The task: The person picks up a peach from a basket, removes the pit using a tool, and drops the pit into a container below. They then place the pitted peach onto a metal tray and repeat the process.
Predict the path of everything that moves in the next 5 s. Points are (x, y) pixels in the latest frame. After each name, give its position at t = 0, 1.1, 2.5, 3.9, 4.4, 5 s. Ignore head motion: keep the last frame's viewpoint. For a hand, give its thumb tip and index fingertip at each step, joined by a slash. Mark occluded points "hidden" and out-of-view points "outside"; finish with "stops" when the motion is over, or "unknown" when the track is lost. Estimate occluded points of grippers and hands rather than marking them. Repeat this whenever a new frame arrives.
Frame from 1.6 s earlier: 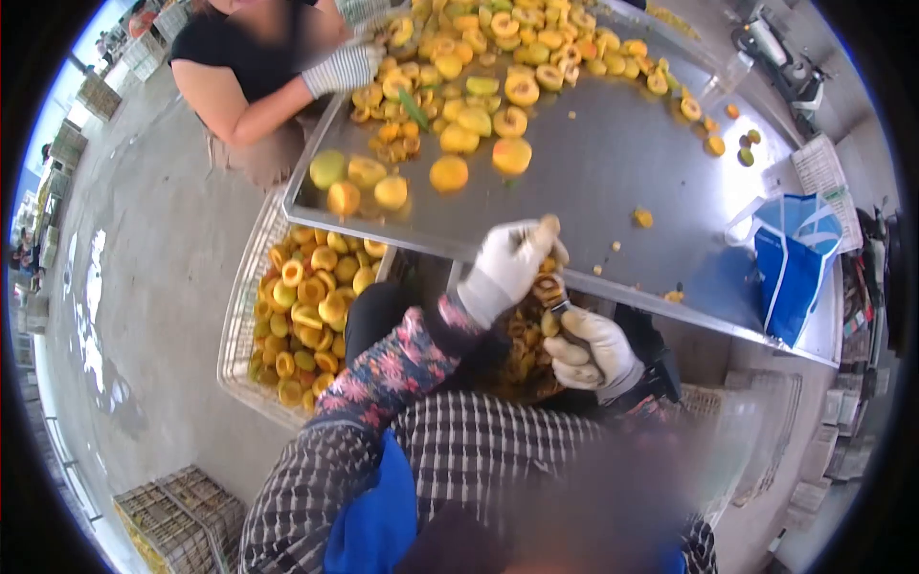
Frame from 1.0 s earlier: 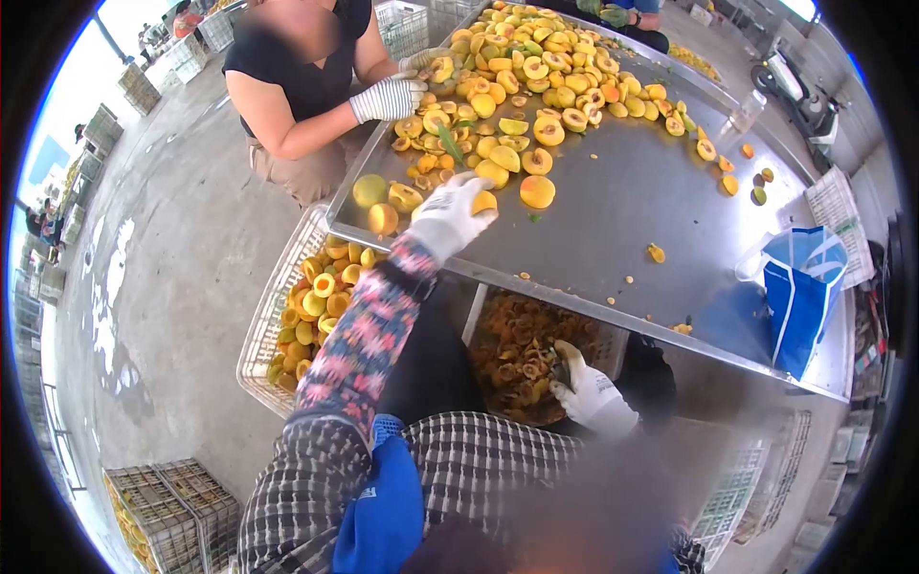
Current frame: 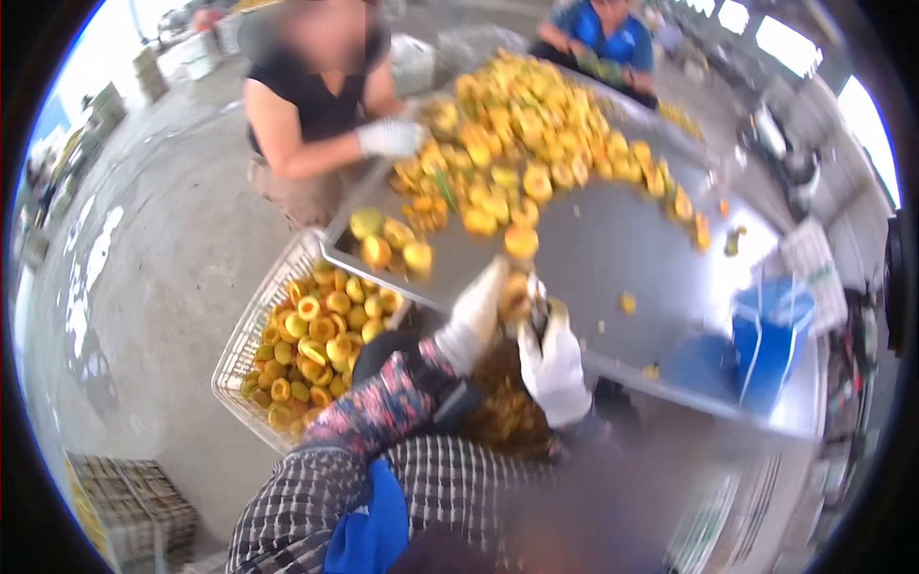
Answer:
metal pitting tool: (538, 307) (525, 330) hidden (594, 305) (576, 332) (529, 290)
yellow peach half: (514, 294) (520, 305) (528, 333) hidden hidden hidden
yellow peach half: (521, 241) (521, 241) (521, 241) hidden (525, 243) (517, 272)
left hand: (504, 267)/(526, 271) (501, 266)/(526, 275) (536, 297)/(543, 324) (537, 249)/(542, 233) (529, 216)/(543, 230) (498, 241)/(525, 246)
right hand: (527, 325)/(545, 301) (520, 348)/(536, 339) (533, 362)/(519, 376) (593, 322)/(602, 315) (568, 348)/(574, 338) (530, 307)/(541, 297)

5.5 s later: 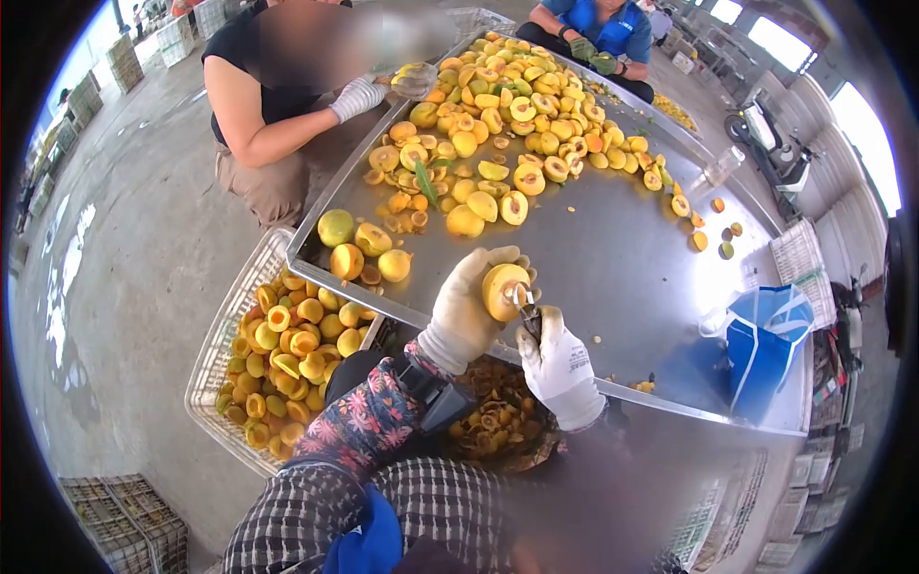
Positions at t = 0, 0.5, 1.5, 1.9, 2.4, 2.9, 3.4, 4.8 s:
metal pitting tool: (527, 311) (524, 316) (509, 335) (514, 340) (508, 387) (521, 441) (511, 418) (521, 347)
yellow peach half: (504, 291) (506, 295) (517, 305) (519, 317) (527, 356) (350, 324) hidden hidden
yellow peach half: (513, 208) (513, 208) (513, 208) (513, 208) (513, 208) (513, 208) (513, 208) (528, 321)
left hand: (481, 256)/(511, 252) (497, 263)/(522, 264) (512, 272)/(525, 287) (517, 272)/(530, 295) (525, 288)/(540, 318) (381, 310)/(374, 294) (526, 205)/(521, 179) (499, 276)/(524, 284)
right hand: (526, 332)/(539, 318) (522, 336)/(534, 321) (504, 354)/(507, 338) (505, 358)/(502, 354) (535, 387)/(510, 405) (524, 456)/(527, 427) (521, 439)/(521, 407) (521, 369)/(542, 347)

